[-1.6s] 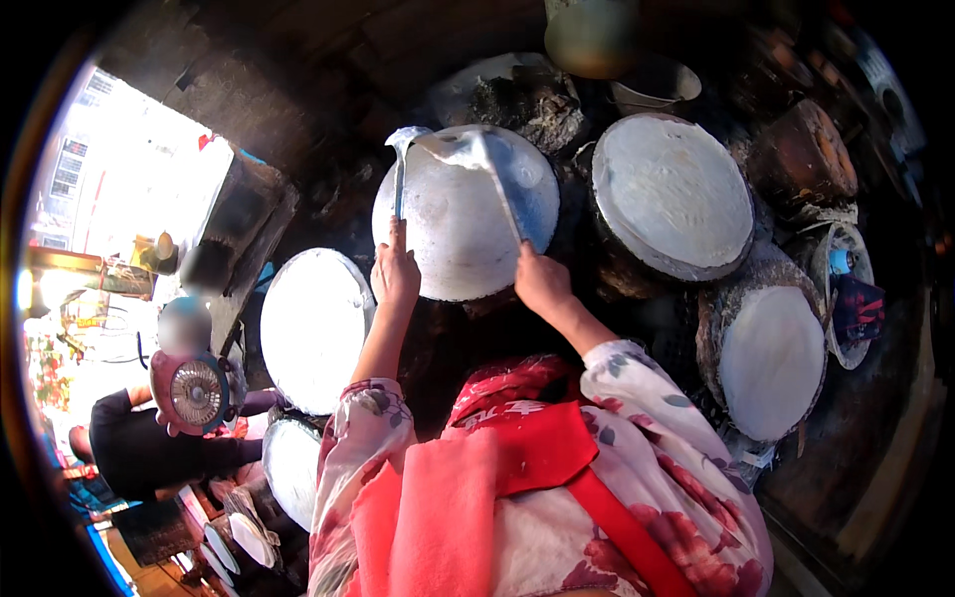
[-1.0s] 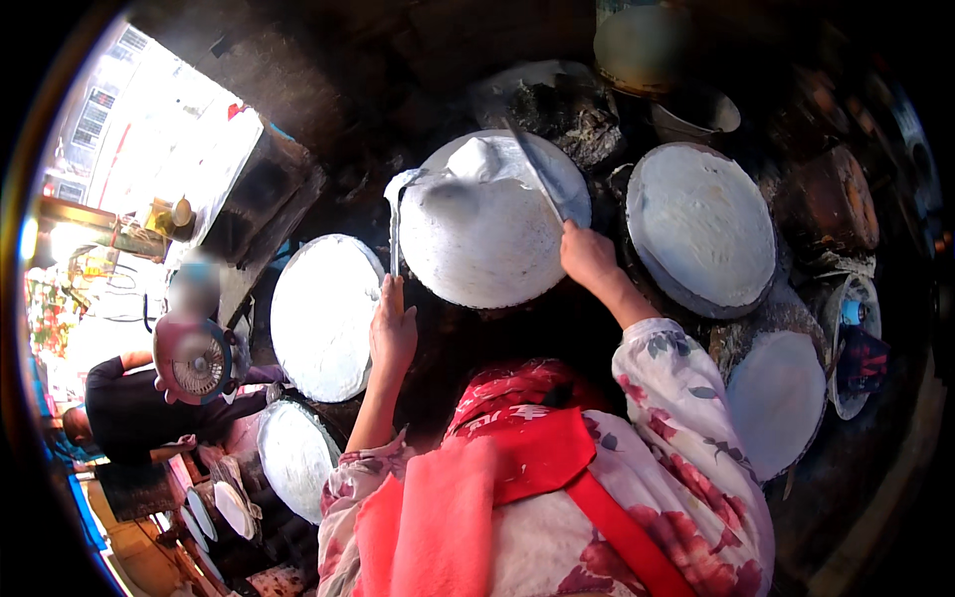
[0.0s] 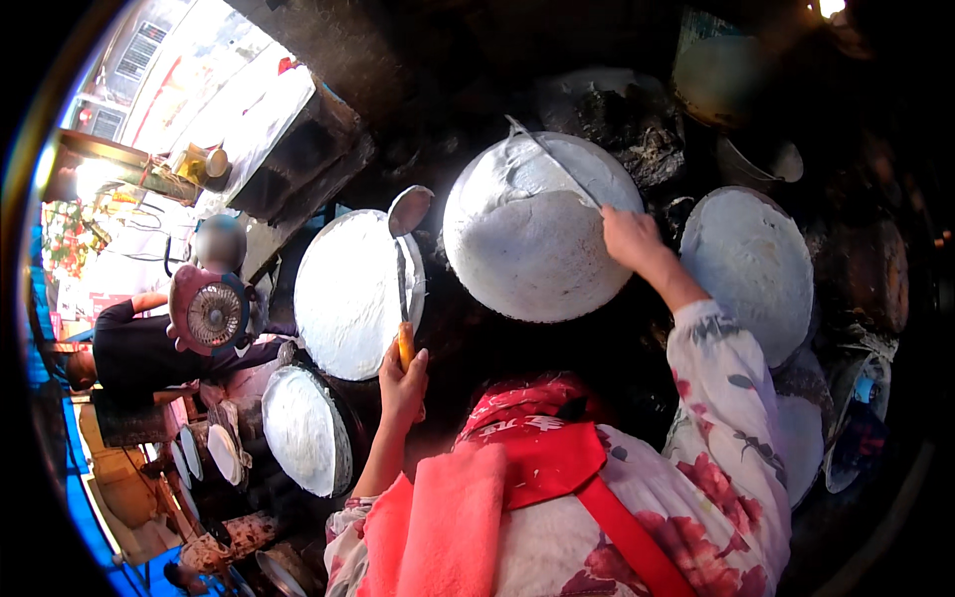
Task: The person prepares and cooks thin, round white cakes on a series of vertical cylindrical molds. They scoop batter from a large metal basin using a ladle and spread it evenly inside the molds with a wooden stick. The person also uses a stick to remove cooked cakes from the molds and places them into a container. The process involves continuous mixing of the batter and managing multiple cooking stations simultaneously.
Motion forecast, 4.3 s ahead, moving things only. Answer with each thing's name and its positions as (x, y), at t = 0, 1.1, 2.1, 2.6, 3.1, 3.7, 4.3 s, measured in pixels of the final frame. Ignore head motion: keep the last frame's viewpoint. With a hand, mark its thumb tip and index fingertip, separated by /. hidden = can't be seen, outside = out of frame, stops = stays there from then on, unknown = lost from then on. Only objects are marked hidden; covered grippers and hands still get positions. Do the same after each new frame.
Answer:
metal ladle with orange handle: (403, 291) (465, 353) (406, 326) (426, 320) (428, 323) (440, 321) (440, 325)
long flat wooden spreading stick: (560, 167) (608, 325) (580, 295) (542, 323) (613, 260) (647, 244) (575, 238)
left hand: (424, 353)/(411, 333) (462, 418)/(451, 386) (415, 383)/(415, 358) (430, 366)/(437, 356) (431, 369)/(438, 355) (443, 370)/(448, 356) (442, 368)/(448, 359)
right hand: (613, 226)/(609, 217) (672, 389)/(673, 372) (579, 370)/(578, 375) (584, 382)/(593, 386) (642, 332)/(648, 338) (642, 318)/(646, 324) (604, 298)/(605, 298)

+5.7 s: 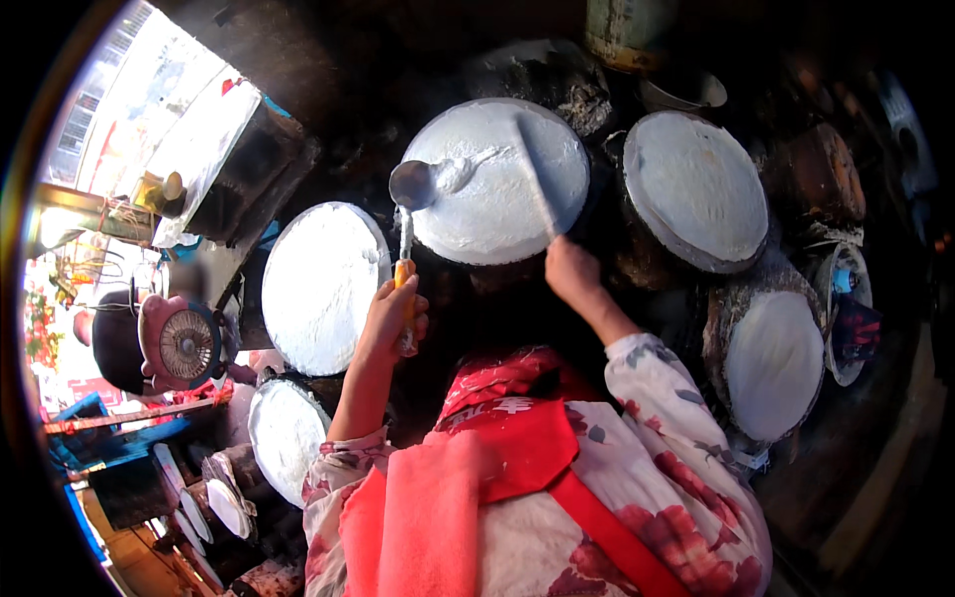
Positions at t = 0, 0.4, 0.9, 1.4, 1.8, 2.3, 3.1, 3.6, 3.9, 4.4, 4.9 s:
metal ladle with orange handle: (406, 251) (372, 263) (330, 247) (313, 329) (361, 320) (361, 350) (345, 379) (346, 379) (345, 380) (346, 384) (336, 400)
long flat wooden spreading stick: (536, 182) (417, 198) (474, 207) (523, 179) (411, 257) (399, 295) (403, 295) (433, 302) (418, 301) (390, 303) (361, 338)
left hand: (412, 273)/(417, 276) (368, 307)/(388, 294) (316, 288)/(342, 261) (314, 364)/(332, 349) (384, 349)/(380, 343) (394, 379)/(389, 369) (368, 404)/(372, 390) (368, 408)/(372, 393) (367, 408)/(372, 393) (365, 414)/(372, 398) (346, 435)/(356, 409)
right hand: (551, 249)/(555, 251) (468, 280)/(480, 283) (537, 259)/(539, 255) (547, 231)/(557, 237) (465, 304)/(478, 303) (467, 344)/(469, 341) (448, 316)/(456, 336) (481, 332)/(486, 352) (488, 336)/(499, 352) (443, 331)/(452, 328) (414, 366)/(426, 362)

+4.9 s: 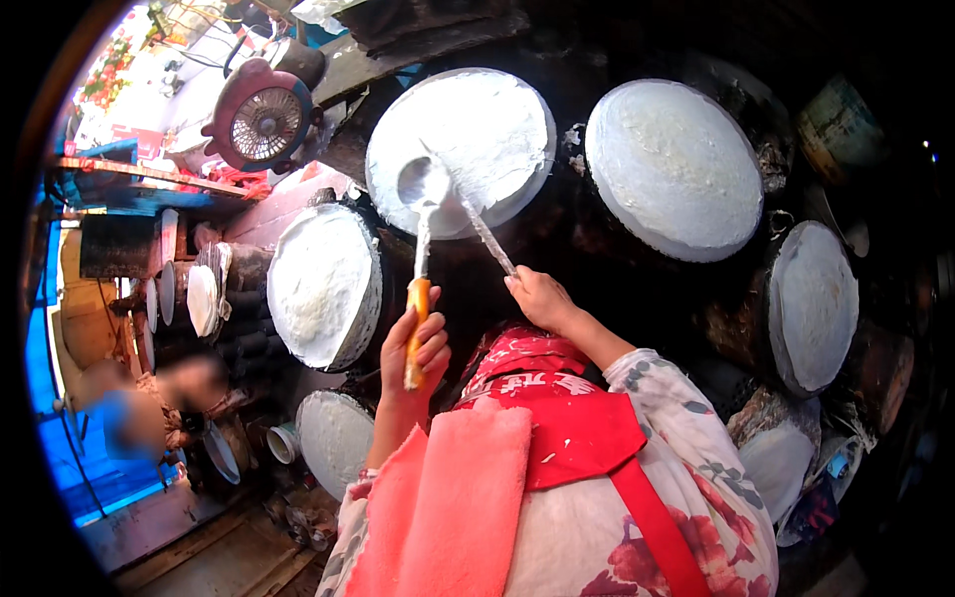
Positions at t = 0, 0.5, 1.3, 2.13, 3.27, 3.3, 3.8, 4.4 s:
metal ladle with orange handle: (421, 266) (365, 256) (333, 229) (389, 208) (733, 280) (738, 287) (771, 332) (661, 333)
long flat wooden spreading stick: (473, 218) (499, 117) (511, 230) (565, 202) (816, 575) (798, 582) (766, 556) (748, 278)
thin round white cake: (815, 304) (815, 304) (815, 304) (815, 304) (843, 474) (830, 482) (748, 469) (770, 477)
left hand: (409, 308)/(437, 287) (348, 308)/(381, 282) (329, 267)/(352, 247) (360, 249)/(392, 238) (690, 295)/(704, 302) (702, 298)/(714, 306) (746, 331)/(751, 343) (630, 386)/(641, 372)
right hand: (509, 278)/(520, 281) (544, 219)/(553, 222) (572, 293)/(584, 283) (571, 287)/(579, 292) (815, 536)/(814, 532) (800, 551)/(801, 546) (738, 532)/(735, 532) (736, 358)/(735, 364)

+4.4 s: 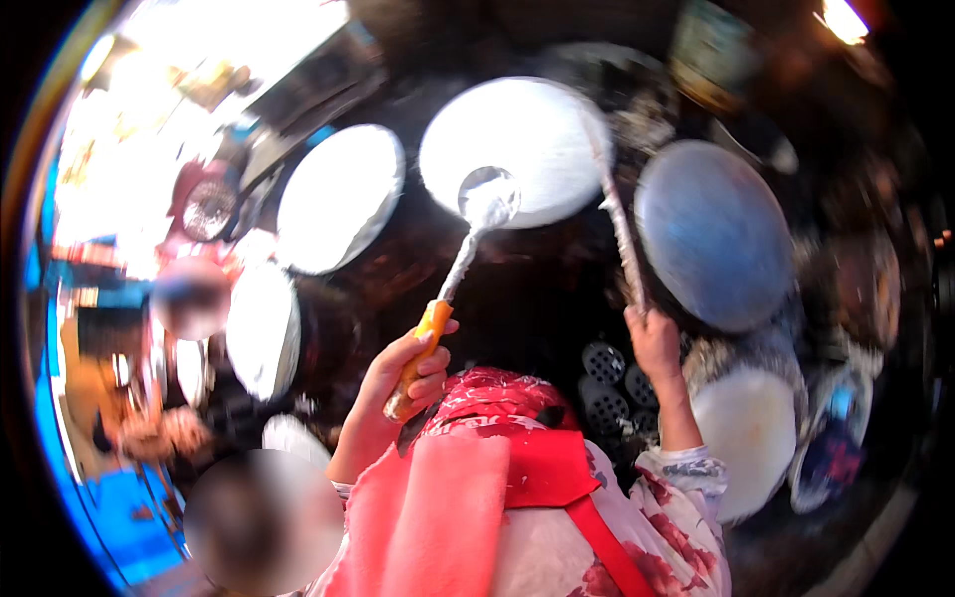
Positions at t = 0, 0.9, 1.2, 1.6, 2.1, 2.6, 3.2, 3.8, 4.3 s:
metal ladle with orange handle: (452, 284) (317, 534) (336, 555) (324, 543) (282, 461) (379, 437) (439, 445) (363, 579) (398, 552)
long flat wooden spreading stick: (619, 224) (284, 400) (276, 406) (225, 401) (289, 408) (841, 534) (811, 468) (476, 461) (419, 495)
thin round white cake: (261, 328) (261, 328) (265, 330) (252, 340) (414, 418) (732, 483) (727, 427) hidden hidden
left hand: (424, 334)/(450, 326) (342, 555)/(337, 541) (359, 570)/(351, 556) (345, 561)/(339, 545) (295, 490)/(298, 475) (365, 469)/(383, 460) (415, 479)/(438, 468) outside/(389, 586) (419, 561)/(415, 565)
right hand: (631, 309)/(640, 318) (331, 365)/(330, 364) (294, 348)/(292, 347) (252, 339)/(250, 335) (385, 426)/(382, 416) (769, 527)/(772, 516) (768, 492)/(762, 495) (531, 455)/(542, 445) (446, 486)/(450, 475)

